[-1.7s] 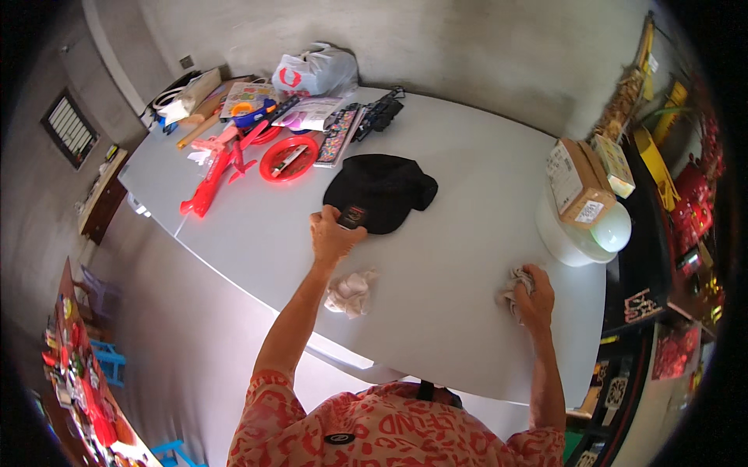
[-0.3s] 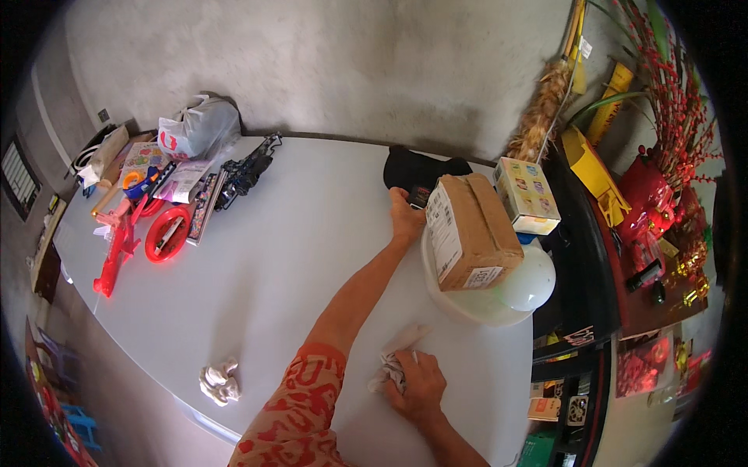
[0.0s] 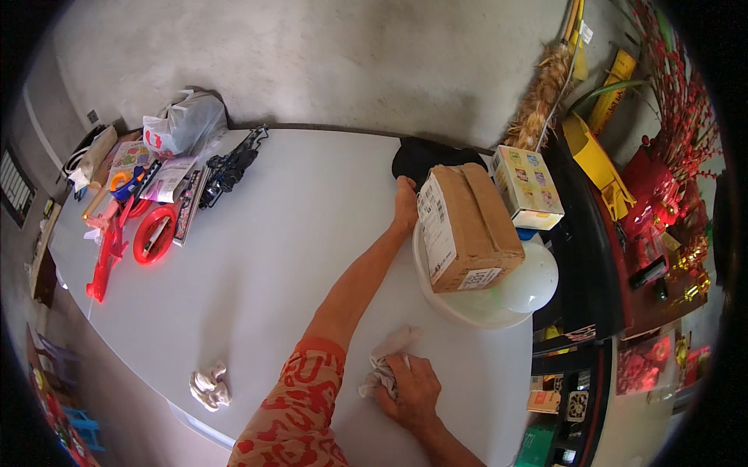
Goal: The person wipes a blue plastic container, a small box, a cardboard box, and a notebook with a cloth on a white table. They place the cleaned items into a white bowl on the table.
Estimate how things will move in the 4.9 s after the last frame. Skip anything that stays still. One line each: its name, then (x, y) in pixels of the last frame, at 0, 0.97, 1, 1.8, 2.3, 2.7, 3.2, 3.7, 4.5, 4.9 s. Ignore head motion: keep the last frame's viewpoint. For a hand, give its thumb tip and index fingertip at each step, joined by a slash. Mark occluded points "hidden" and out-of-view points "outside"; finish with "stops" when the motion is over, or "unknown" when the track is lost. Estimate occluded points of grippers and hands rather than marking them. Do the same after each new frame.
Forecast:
black cap: (425, 159) (415, 146) stops
grey patterned rag: (386, 365) (382, 373) (392, 370) (488, 358) (472, 352) (480, 340) (426, 348) (336, 350) (337, 337) (329, 370)
white basin filled with boxes and containers: (479, 280) (479, 280) (479, 280) (467, 282) (442, 267) (446, 259) (444, 254) stops
spiral notebook with colorful cover: (189, 204) (189, 204) (189, 204) (189, 204) (189, 204) (189, 204) (189, 204) (189, 204) (189, 259) (221, 321)
left hand: (405, 177)/(407, 186) (398, 186)/(401, 193) (398, 188)/(401, 196) (401, 248)/(398, 254) (364, 232)/(366, 236) (374, 220)/(378, 226) (308, 319)/(301, 312) (212, 275)/(192, 261) (185, 283)/(201, 273) (221, 343)/(235, 329)
right hand: (378, 383)/(386, 358) (383, 381)/(388, 355) (390, 381)/(399, 351) (491, 335)/(498, 301) (456, 326)/(475, 286) (477, 321)/(484, 286) (436, 346)/(436, 319) (364, 345)/(358, 317) (375, 334)/(371, 311) (367, 349)/(361, 332)

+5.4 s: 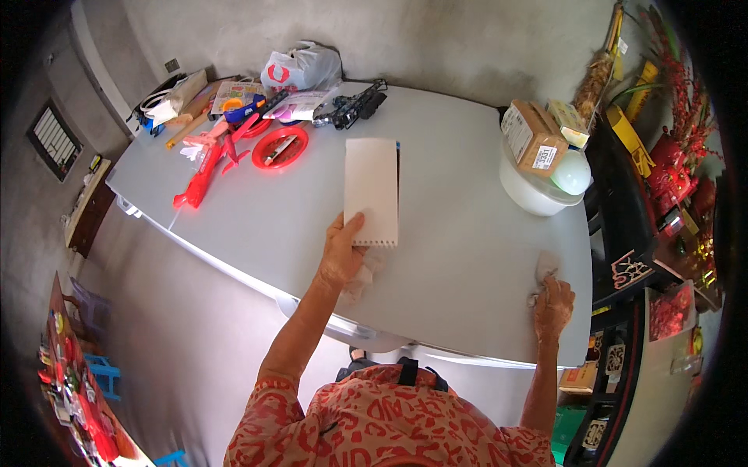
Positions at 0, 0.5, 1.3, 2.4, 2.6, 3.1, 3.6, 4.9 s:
grey patterned rag: (543, 278) (558, 310) stops
white cloth: (360, 280) (360, 280) (365, 203) (297, 222) (293, 221) (278, 236) (286, 232) (259, 254)
spiral notebook with colorful cover: (372, 191) (320, 194) (296, 236) (304, 260) (307, 262) (303, 256) (308, 261) (258, 245)
left hand: (361, 214)/(368, 205) (318, 216)/(326, 205) (293, 253)/(305, 244) (305, 268)/(312, 257) (307, 268)/(313, 257) (307, 273)/(312, 257) (306, 268)/(310, 256) (263, 256)/(262, 258)
right hand: (546, 294)/(547, 280) (506, 280)/(513, 261) (408, 177)/(406, 169) (315, 223)/(298, 213) (318, 247)/(300, 241) (310, 252)/(291, 247) (313, 251)/(296, 248) (291, 252)/(270, 235)

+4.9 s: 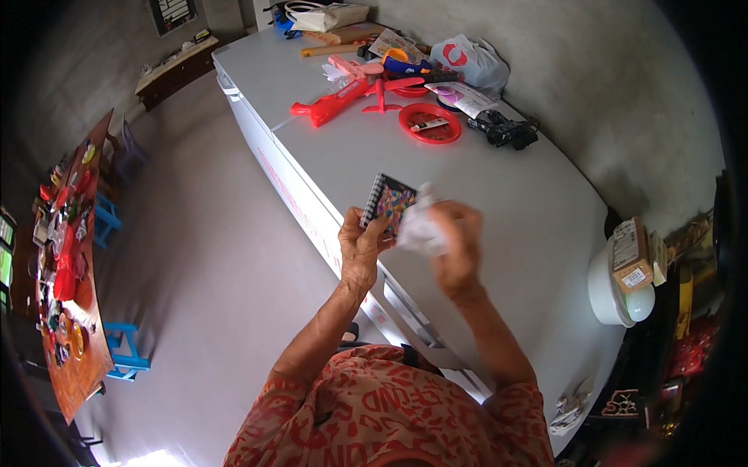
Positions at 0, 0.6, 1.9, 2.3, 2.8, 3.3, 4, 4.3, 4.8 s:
white cloth: (421, 226) (416, 236) (453, 211) (377, 220) (412, 218) (362, 222) (379, 220) (406, 266) (406, 234)
spiral notebook with colorful cover: (397, 209) (395, 237) (406, 236) (434, 235) (400, 237) (348, 213) (396, 264) (410, 254) (414, 232)
left hand: (383, 218)/(379, 220) (374, 242)/(374, 228) (370, 234)/(378, 227) (378, 232)/(388, 228) (372, 229)/(381, 215) (331, 224)/(360, 205) (357, 240)/(392, 225) (369, 230)/(415, 223) (376, 206)/(424, 205)
right hand: (430, 236)/(430, 211) (424, 244)/(420, 221) (459, 227)/(454, 197) (388, 233)/(375, 210) (419, 214)/(410, 196) (377, 247)/(357, 224) (396, 247)/(376, 228) (427, 270)/(406, 262) (414, 257)/(401, 235)

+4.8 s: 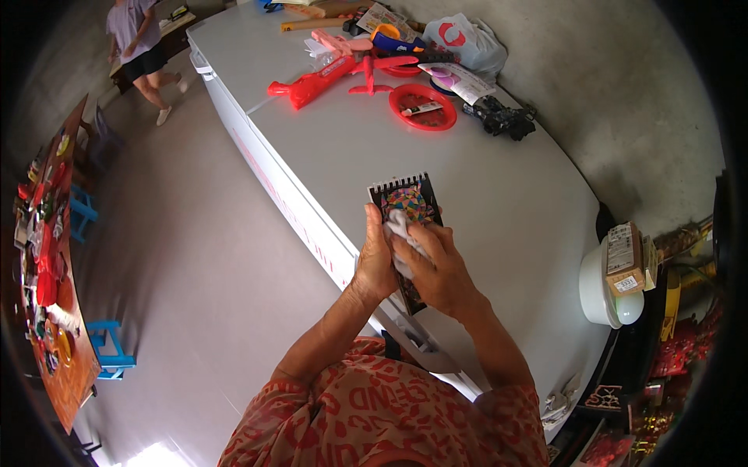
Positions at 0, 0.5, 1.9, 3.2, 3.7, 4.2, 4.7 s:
white cloth: (402, 237) (442, 231) (452, 268) (440, 210) (459, 222) (511, 274) (517, 302)
spiral notebook with colorful cover: (410, 233) (414, 240) (432, 225) (415, 214) (441, 231) (456, 223) (482, 254)
left hand: (369, 205)/(420, 203) (403, 208)/(414, 206) (387, 203)/(400, 207) (388, 227)/(394, 221) (403, 226)/(407, 221) (415, 207)/(422, 205) (451, 224)/(459, 220)
right hand: (410, 262)/(396, 240) (440, 219)/(450, 191) (463, 270)/(462, 262) (434, 221)/(458, 201) (460, 235)/(473, 217) (508, 257)/(519, 247) (525, 270)/(525, 261)

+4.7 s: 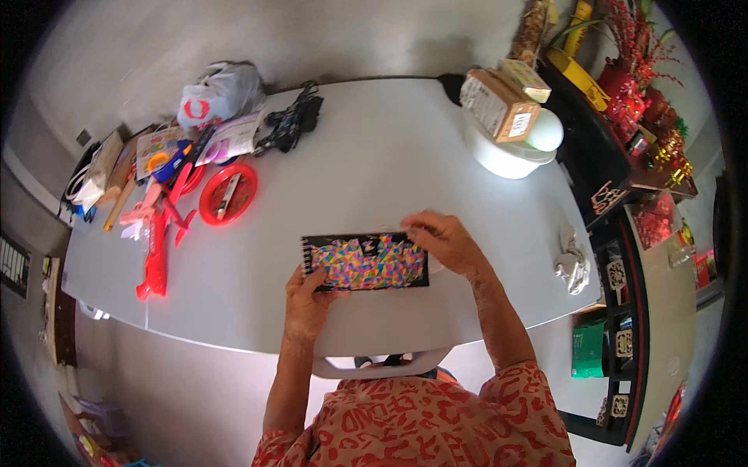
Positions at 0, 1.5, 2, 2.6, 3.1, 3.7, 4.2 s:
white cloth: (435, 259) (422, 253) (360, 233) (337, 142) (346, 153) (393, 251) (337, 219)
spiral notebook with colorful cover: (366, 262) (516, 84) stops
blue and black camouflage toy gun: (291, 120) (291, 120) (291, 120) (291, 120) (303, 127) (336, 224) (335, 245)
left hand: (320, 269)/(324, 257) (430, 273)/(392, 223) (349, 245)/(344, 229) (327, 244)/(327, 238) (332, 244)/(328, 234) (368, 293)/(331, 235) (365, 307)/(328, 268)
right hand: (412, 232)/(407, 221) (511, 163)/(516, 138) (380, 234)/(368, 220) (331, 133)/(341, 133) (331, 130)/(348, 139) (380, 242)/(396, 247) (358, 219)/(352, 206)

